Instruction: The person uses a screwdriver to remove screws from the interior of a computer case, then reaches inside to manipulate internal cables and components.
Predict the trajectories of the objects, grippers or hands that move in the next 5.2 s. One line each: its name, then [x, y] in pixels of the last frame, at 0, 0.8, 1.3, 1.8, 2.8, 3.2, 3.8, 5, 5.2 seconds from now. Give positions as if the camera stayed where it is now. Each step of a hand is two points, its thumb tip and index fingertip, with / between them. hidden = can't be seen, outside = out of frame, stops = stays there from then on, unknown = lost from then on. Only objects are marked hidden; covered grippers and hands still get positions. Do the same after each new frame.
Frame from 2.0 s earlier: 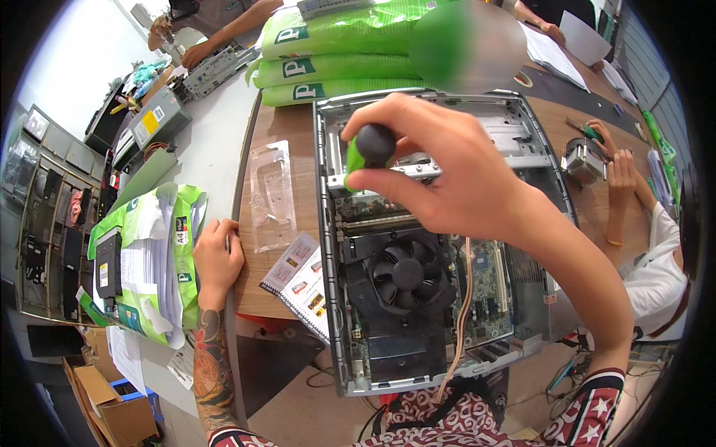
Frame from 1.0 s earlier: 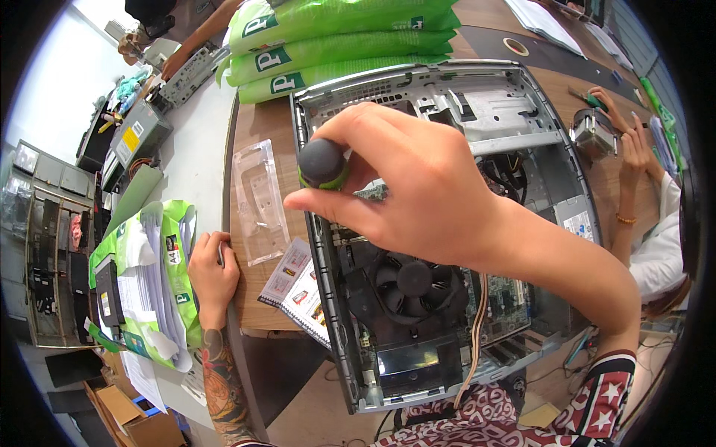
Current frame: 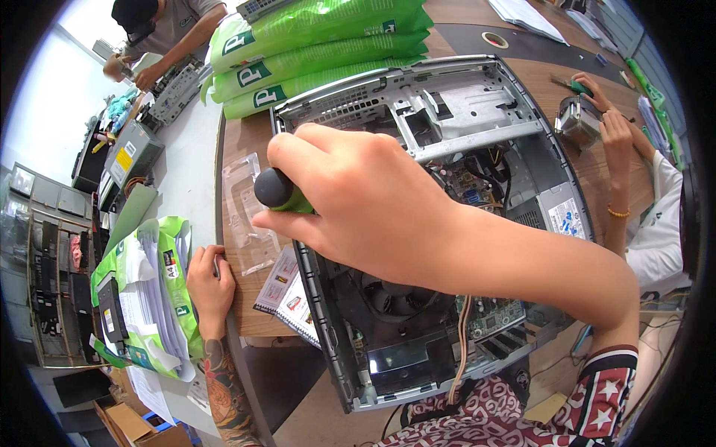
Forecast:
green and black screwdriver: [286, 196] [304, 185] [315, 177] [300, 188] [288, 185] [266, 186] hidden hidden hidden
right hand: [279, 218]/[294, 169] [285, 200]/[317, 174] [293, 192]/[324, 168] [289, 203]/[317, 175] [288, 202]/[318, 180] [300, 213]/[305, 186] [268, 245]/[276, 194] [279, 221]/[282, 180] [278, 228]/[279, 184]

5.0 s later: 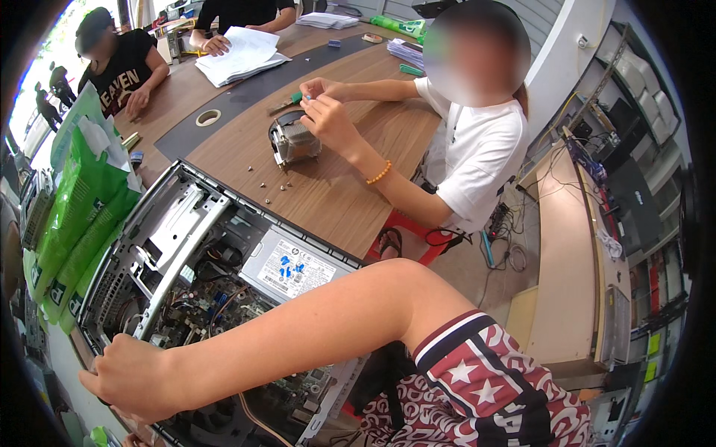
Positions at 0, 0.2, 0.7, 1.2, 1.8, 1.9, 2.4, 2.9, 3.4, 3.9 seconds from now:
right hand: [131, 405]/[111, 377] [133, 409]/[111, 382] [139, 408]/[114, 381] [128, 395]/[118, 371] [125, 388]/[115, 368] [124, 386]/[113, 367] [131, 381]/[112, 366] [135, 379]/[117, 358] [135, 380]/[118, 360] [117, 397]/[106, 382]

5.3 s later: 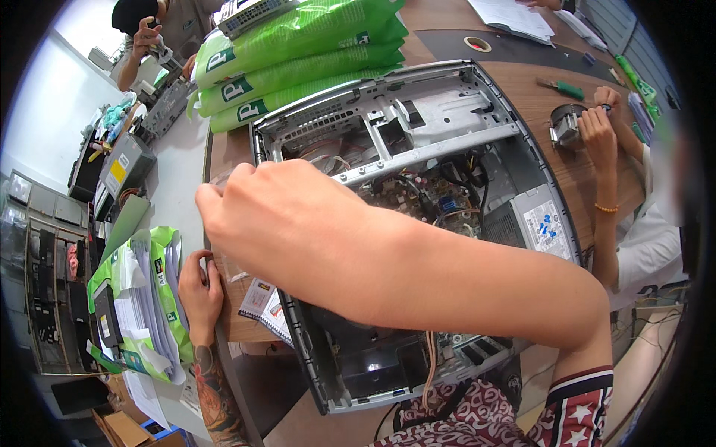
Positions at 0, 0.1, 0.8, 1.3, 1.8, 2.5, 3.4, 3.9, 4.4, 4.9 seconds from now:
green and black screwdriver: hidden hidden hidden hidden [282, 198] [294, 186] [285, 203] [270, 225] [286, 207] [301, 189]
right hand: [267, 229]/[254, 213] [269, 232]/[254, 215] [274, 227]/[263, 216] [262, 228]/[287, 202] [301, 205]/[300, 191] [315, 193]/[317, 180] [312, 206]/[306, 191] [294, 224]/[290, 199] [285, 222]/[272, 207] [293, 208]/[302, 175]

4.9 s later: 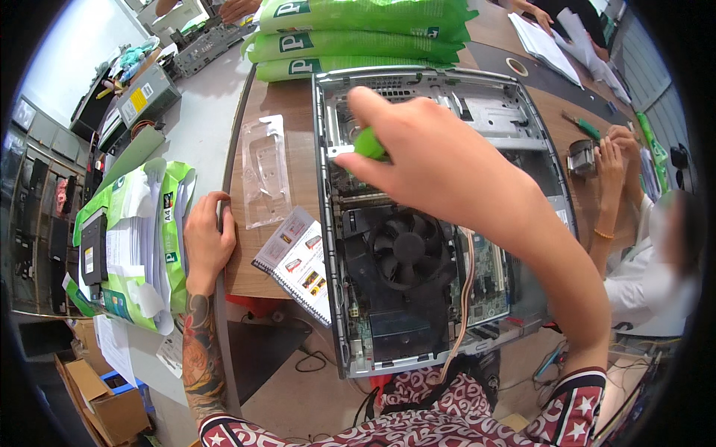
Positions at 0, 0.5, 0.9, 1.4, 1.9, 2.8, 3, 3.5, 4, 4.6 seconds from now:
green and black screwdriver: [369, 143] [458, 117] [420, 152] [430, 196] [423, 180] [455, 172] [478, 133] [389, 165] [380, 164] [378, 158]
right hand: [357, 159]/[373, 131] [445, 96]/[458, 86] [412, 141]/[421, 121] [448, 171]/[451, 125] [411, 157]/[422, 132] [446, 131]/[469, 129] [474, 90]/[494, 91] [372, 164]/[414, 147] [360, 162]/[400, 148] [358, 155]/[402, 141]

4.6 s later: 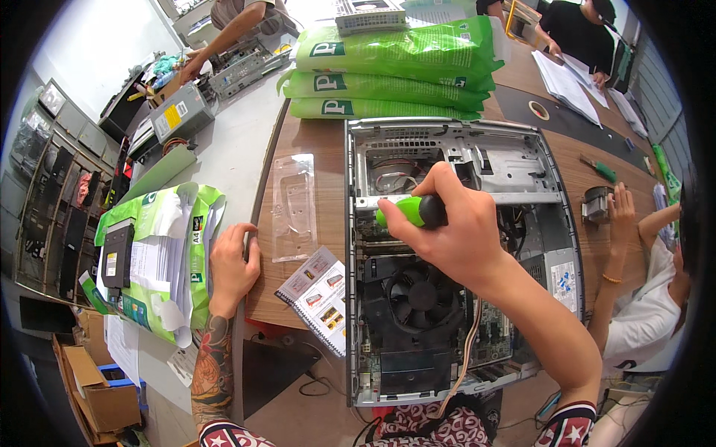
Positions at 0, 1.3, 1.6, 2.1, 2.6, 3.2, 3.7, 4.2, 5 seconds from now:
green and black screwdriver: [403, 212] [353, 203] [376, 195] [388, 197] [390, 211] [393, 214] hidden hidden [383, 189]
right hand: [384, 208]/[425, 198] [343, 195]/[361, 186] [361, 208]/[371, 176] [360, 198]/[419, 196] [380, 219]/[405, 197] [397, 218]/[412, 201] [381, 225]/[398, 218] [385, 220]/[374, 215] [376, 207]/[381, 177]

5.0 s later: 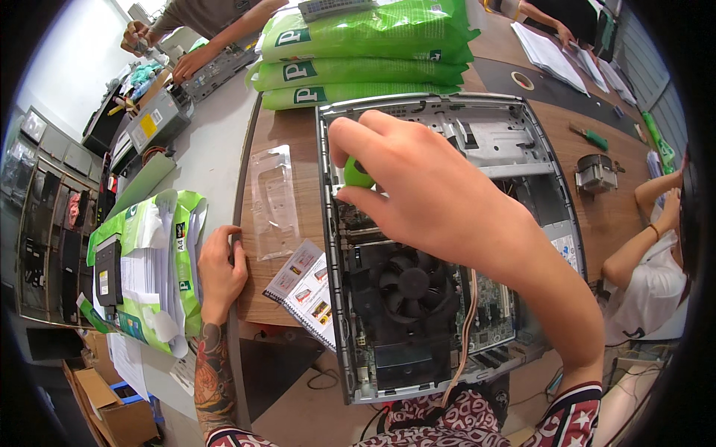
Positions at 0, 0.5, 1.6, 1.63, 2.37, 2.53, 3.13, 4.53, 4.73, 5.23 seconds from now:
green and black screwdriver: [357, 173] [336, 200] hidden hidden hidden hidden hidden hidden hidden [337, 196]
right hand: [352, 193]/[354, 160] [362, 201]/[343, 178] [346, 216]/[327, 192] [352, 214]/[333, 189] [354, 198]/[358, 181] [367, 209]/[351, 179] [359, 205]/[346, 181] [356, 199]/[357, 180] [362, 199]/[343, 176] [355, 207]/[349, 184]

